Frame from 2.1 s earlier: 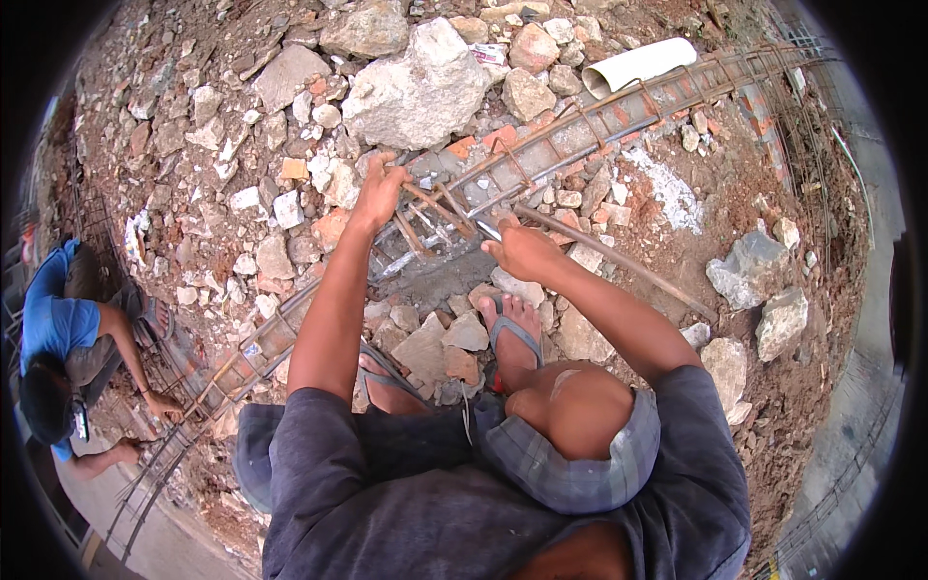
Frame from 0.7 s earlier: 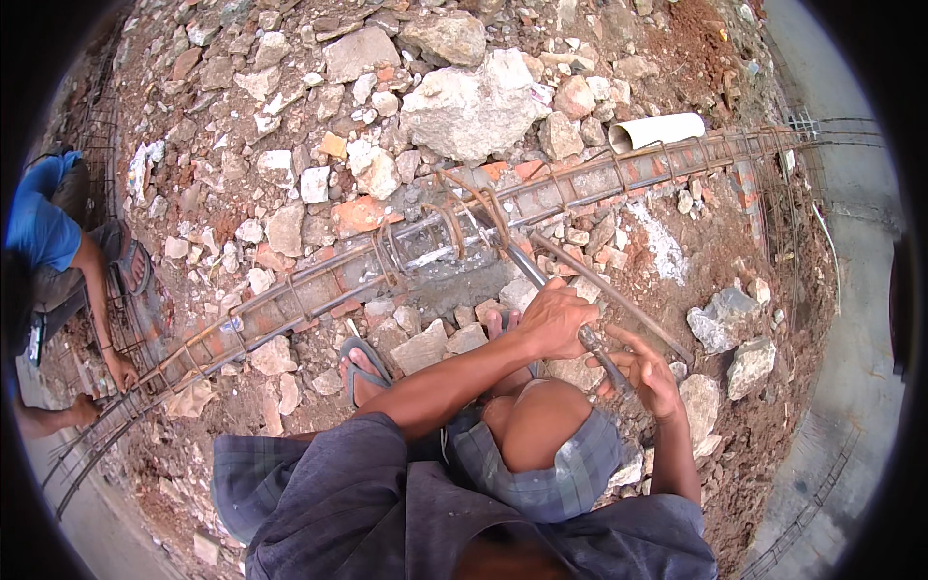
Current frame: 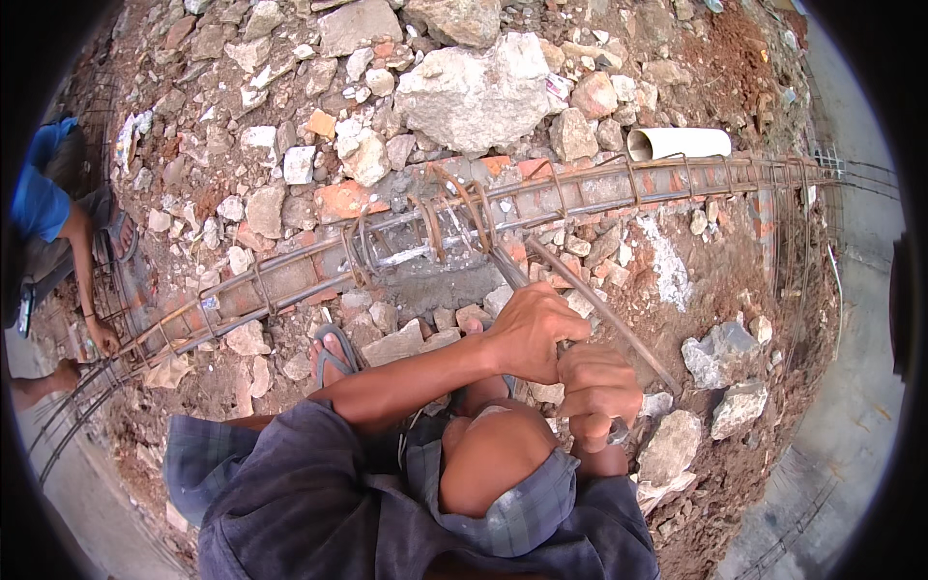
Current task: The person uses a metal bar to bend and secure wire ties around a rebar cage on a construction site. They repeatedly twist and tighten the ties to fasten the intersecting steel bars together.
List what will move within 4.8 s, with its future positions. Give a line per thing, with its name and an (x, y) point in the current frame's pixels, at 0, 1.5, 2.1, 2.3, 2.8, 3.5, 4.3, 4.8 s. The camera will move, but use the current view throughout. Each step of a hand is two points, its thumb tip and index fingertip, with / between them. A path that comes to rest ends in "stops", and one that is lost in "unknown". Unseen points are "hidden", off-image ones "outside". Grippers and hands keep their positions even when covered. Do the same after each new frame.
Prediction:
shiny metal bar: (551, 326) (567, 283) (556, 281) (565, 283) (554, 310) (545, 295) (551, 312) (557, 298)
left hand: (567, 358)/(560, 344) (427, 151)/(434, 150) (423, 147)/(437, 140) (419, 148)/(427, 144) (475, 199)/(487, 169) (573, 340)/(590, 294) (554, 341)/(588, 299) (591, 347)/(617, 298)
right hand: (597, 442)/(571, 408) (633, 321)/(613, 328) (610, 326)/(583, 329) (641, 322)/(593, 317) (609, 358)/(577, 366) (574, 425)/(565, 366) (611, 399)/(587, 340) (582, 339)/(574, 326)

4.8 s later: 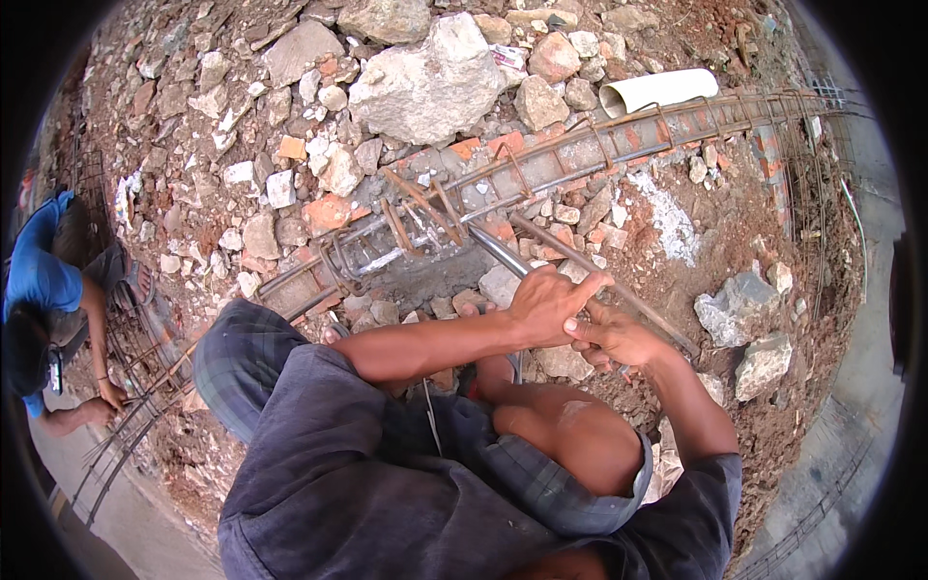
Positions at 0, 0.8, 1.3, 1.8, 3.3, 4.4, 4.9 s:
shiny metal bar: (539, 286) (532, 260) (531, 251) (477, 223) (392, 146) (468, 254) (501, 313)
left hand: (584, 330)/(604, 277) (596, 317)/(616, 243) (422, 230)/(397, 177) (427, 243)/(380, 257) (432, 238)/(388, 235) (453, 250)/(416, 176) (450, 240)/(428, 176)
right hand: (564, 325)/(564, 311) (657, 435)/(602, 366) (641, 427)/(619, 366) (577, 365)/(557, 339) outside/(326, 23) (290, 166)/(422, 167) (436, 398)/(443, 284)

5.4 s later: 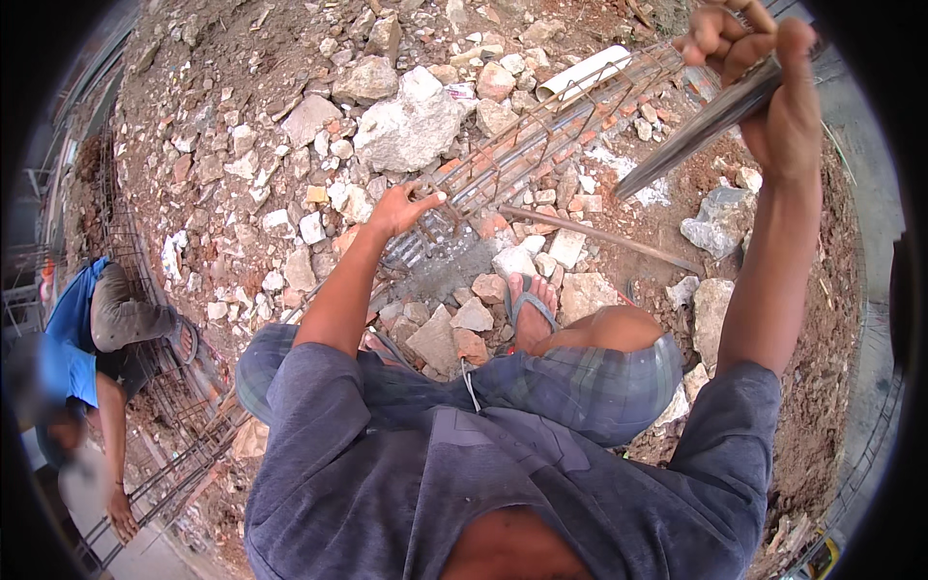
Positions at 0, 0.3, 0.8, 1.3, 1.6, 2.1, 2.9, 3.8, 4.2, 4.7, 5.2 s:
shiny metal bar: (699, 130) (569, 261) (545, 285) (538, 266) (537, 267) (536, 257) (543, 272) (527, 274) (527, 268) (546, 246) (545, 236)
left hand: (441, 204)/(415, 190) (446, 203)/(417, 185) (429, 216)/(408, 194) (432, 217)/(412, 195) (433, 221)/(412, 195) (435, 216)/(415, 191) (439, 210)/(422, 188) (538, 250)/(569, 267) (535, 248)/(548, 265) (535, 212)/(538, 224) (529, 217)/(534, 224)
right hand: (679, 54)/(646, 87) (539, 241)/(551, 237) (524, 280)/(541, 280) (511, 263)/(527, 259) (511, 267)/(525, 264) (516, 241)/(530, 263) (551, 262)/(564, 297) (545, 296)/(558, 308) (554, 299)/(565, 299) (573, 283)/(585, 258) (652, 320)/(617, 253)

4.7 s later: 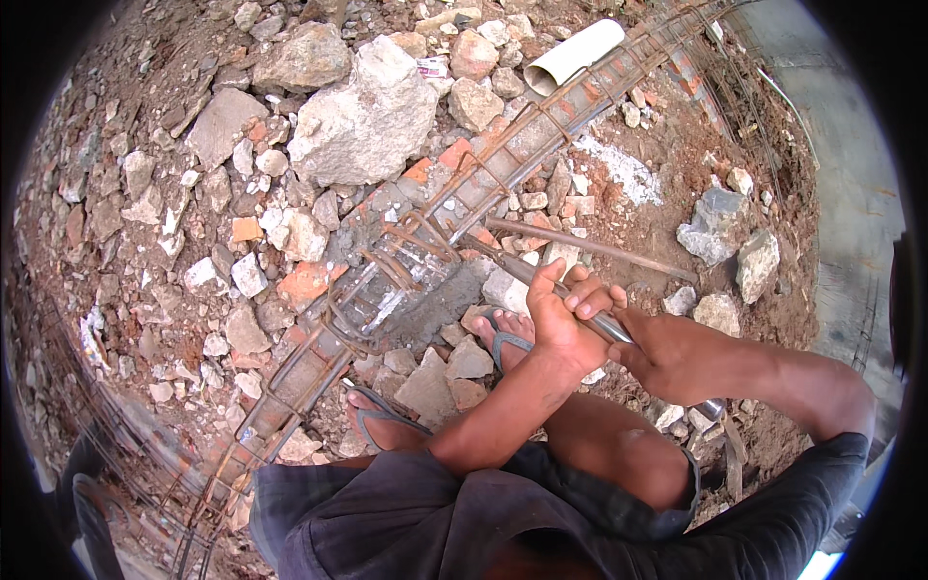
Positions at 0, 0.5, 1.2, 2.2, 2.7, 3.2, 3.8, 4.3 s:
shiny metal bar: (580, 307) (592, 309) (569, 231) (661, 338) (534, 219) (609, 332) (380, 211) (450, 307)
left hand: (555, 254)/(568, 277) (545, 257)/(557, 271) (523, 183)/(556, 194) (437, 249)/(402, 195) (440, 252)/(404, 194) (423, 253)/(353, 219) (426, 284)/(360, 242) (431, 274)/(361, 231)
right hand: (623, 364)/(625, 319) (722, 433)/(694, 357) (785, 166)/(679, 193) (728, 297)/(696, 301) outside/(554, 14) (729, 229)/(669, 233) (186, 72)/(218, 79) (327, 70)/(368, 96)

